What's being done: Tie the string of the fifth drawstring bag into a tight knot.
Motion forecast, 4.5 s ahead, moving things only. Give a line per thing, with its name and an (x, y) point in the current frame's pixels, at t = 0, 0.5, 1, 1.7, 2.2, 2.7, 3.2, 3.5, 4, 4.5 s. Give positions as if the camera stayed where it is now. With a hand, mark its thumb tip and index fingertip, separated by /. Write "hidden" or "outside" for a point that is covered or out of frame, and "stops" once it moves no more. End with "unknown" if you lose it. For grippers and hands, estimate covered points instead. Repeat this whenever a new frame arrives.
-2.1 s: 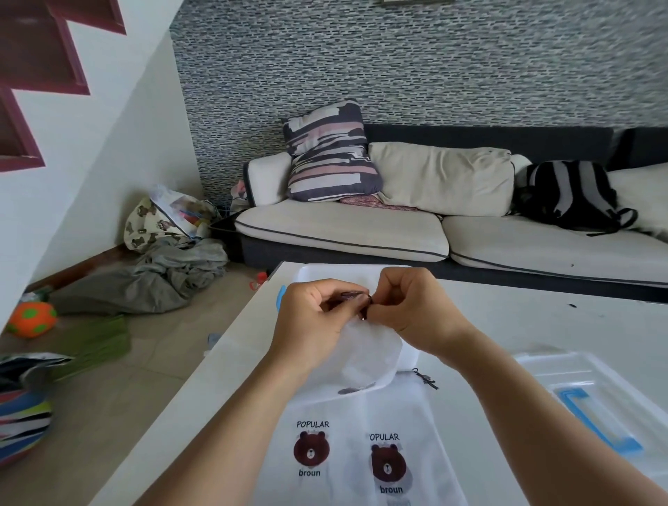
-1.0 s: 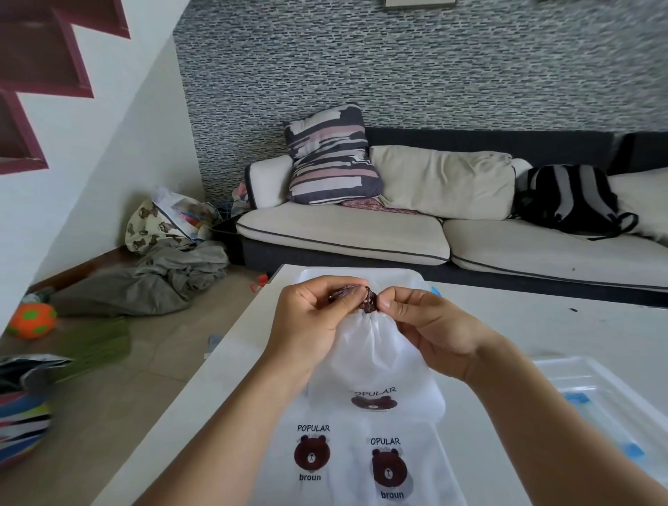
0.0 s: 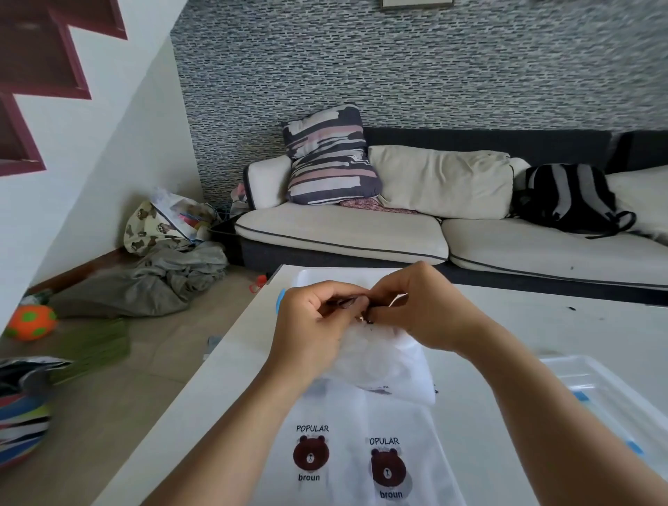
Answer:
white drawstring bag with bear print: (382, 365) (375, 401) (393, 372) (388, 375) (380, 375) (370, 379) (394, 361) (389, 368) (384, 352) (386, 368)
left hand: (361, 300)/(369, 293) (361, 294)/(363, 286) (353, 291)/(356, 285) (352, 293)/(356, 284) (355, 306)/(359, 298) (350, 302)/(355, 299) (351, 316)/(353, 312) (346, 304)/(353, 306) (357, 321)/(348, 309) (344, 300)/(349, 291)
right hand: (367, 313)/(362, 314) (373, 311)/(364, 321) (374, 286)/(368, 294) (369, 294)/(373, 286) (360, 316)/(357, 314) (364, 307)/(354, 309) (357, 310)/(354, 324) (358, 300)/(357, 314) (361, 308)/(356, 317) (362, 301)/(355, 311)

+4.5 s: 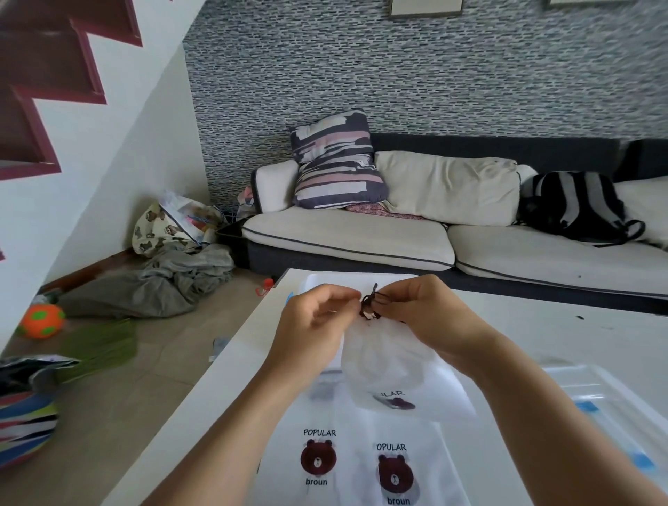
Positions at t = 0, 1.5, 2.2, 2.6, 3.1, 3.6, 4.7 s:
white drawstring bag with bear print: (397, 373) (402, 380) (394, 369) (395, 375) (391, 384) (420, 380) (401, 375)
left hand: (355, 305)/(361, 296) (363, 305)/(358, 292) (354, 308)/(360, 296) (346, 304)/(341, 300) (362, 312)/(373, 299) (366, 323)/(373, 304) (362, 303)/(374, 290)
right hand: (373, 307)/(366, 316) (377, 300)/(373, 314) (375, 302)/(369, 313) (370, 314)/(368, 324) (372, 313)/(368, 325) (375, 316)/(377, 334) (376, 301)/(371, 309)

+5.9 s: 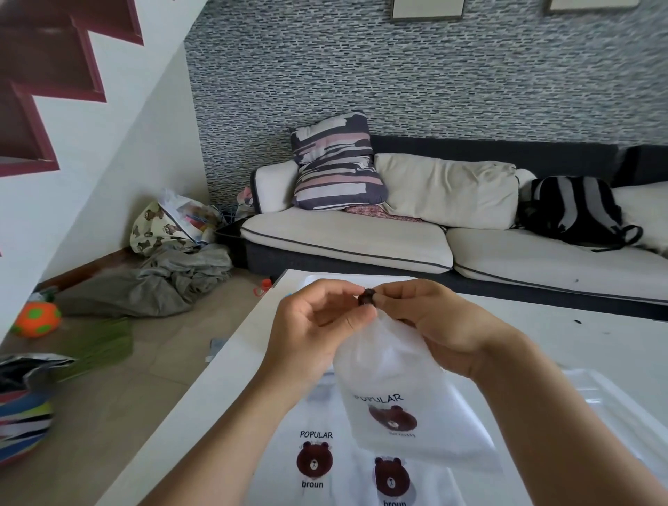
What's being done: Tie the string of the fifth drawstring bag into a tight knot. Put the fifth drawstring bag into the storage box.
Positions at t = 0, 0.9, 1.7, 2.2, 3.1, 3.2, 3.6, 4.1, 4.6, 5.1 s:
white drawstring bag with bear print: (402, 394) (409, 392) (408, 366) (412, 382) (399, 344) (381, 304) (384, 257) (368, 307) stops
white drawstring bag with bear print: (314, 457) (314, 457) (314, 457) (314, 457) (314, 457) (314, 457) (314, 457) (314, 457) (320, 462) (368, 360)
left hand: (371, 310)/(365, 297) (341, 291)/(347, 290) (331, 297)/(335, 296) (324, 303)/(335, 301) (390, 319)/(375, 291) (378, 300)/(360, 279) (323, 333)/(308, 305) (325, 361)/(309, 316) (335, 403)/(311, 372) (332, 310)/(335, 311)
right hand: (373, 301)/(357, 314) (383, 297)/(369, 295) (400, 306)/(390, 300) (404, 318)/(391, 316) (390, 264)/(374, 266) (364, 323)/(370, 286) (377, 284)/(358, 272) (340, 278)/(357, 301) (341, 415)/(363, 414) (411, 314)/(402, 286)

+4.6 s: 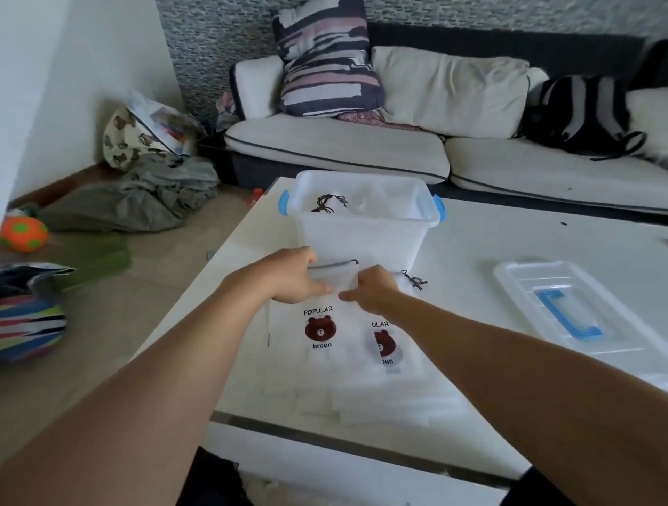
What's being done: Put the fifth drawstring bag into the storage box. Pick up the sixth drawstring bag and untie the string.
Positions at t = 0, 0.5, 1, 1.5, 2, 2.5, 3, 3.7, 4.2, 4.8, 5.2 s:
white drawstring bag with bear print: (322, 326) (373, 210) (396, 192) (394, 204) (383, 219) (396, 230) (393, 209) (390, 279) (394, 259) (378, 267) (386, 217)
left hand: (333, 283)/(309, 261) (332, 186)/(334, 190) (343, 159)/(359, 176) (344, 144)/(347, 147) (301, 152)/(317, 155) (264, 162)/(264, 161) (286, 129)/(299, 144) (388, 172)/(417, 184) (364, 174)/(380, 174) (368, 155)/(396, 162) (270, 167)/(269, 167)
right hand: (338, 298)/(359, 296) (412, 189)/(405, 159) (446, 152)/(420, 166) (455, 155)/(420, 163) (474, 159)/(431, 165) (489, 170)/(480, 177) (463, 139)/(475, 172) (384, 168)/(371, 180) (395, 184)/(396, 196) (381, 169)/(372, 200) (471, 151)/(474, 161)

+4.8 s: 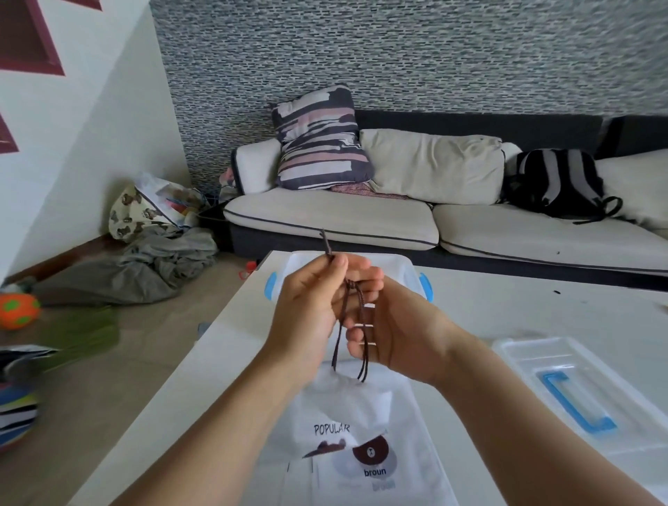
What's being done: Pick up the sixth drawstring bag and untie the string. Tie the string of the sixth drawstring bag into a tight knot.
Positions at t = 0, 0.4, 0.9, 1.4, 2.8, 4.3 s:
white drawstring bag with bear print: (336, 417) (355, 338) (384, 376) (372, 359) (364, 394) (360, 368)
left hand: (341, 261)/(367, 270) (249, 266)/(246, 271) (309, 288)/(308, 306) (325, 307)/(322, 343) (339, 298)/(360, 310) (327, 296)/(331, 302)
right hand: (355, 270)/(347, 306) (445, 247)/(447, 259) (351, 366)/(377, 356) (362, 313)/(392, 333) (345, 290)/(345, 298) (344, 297)/(363, 305)

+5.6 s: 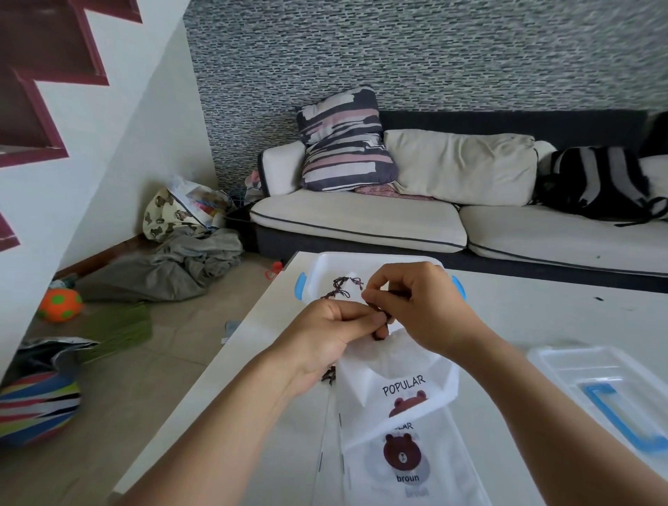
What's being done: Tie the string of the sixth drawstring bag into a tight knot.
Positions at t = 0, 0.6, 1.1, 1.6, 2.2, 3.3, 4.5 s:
white drawstring bag with bear print: (397, 384) (379, 358) (378, 370) (384, 367) (368, 356) (397, 376) (391, 362)
left hand: (388, 314)/(391, 331) (351, 289)/(359, 301) (370, 300)/(376, 317) (369, 294)/(371, 310) (349, 278)/(355, 297) (356, 285)/(370, 291) (355, 287)/(366, 287)
right hand: (369, 292)/(371, 303) (387, 293)/(385, 293) (366, 287)/(362, 299) (375, 290)/(350, 292) (373, 286)/(372, 283) (357, 310)/(352, 305) (368, 308)/(362, 310)

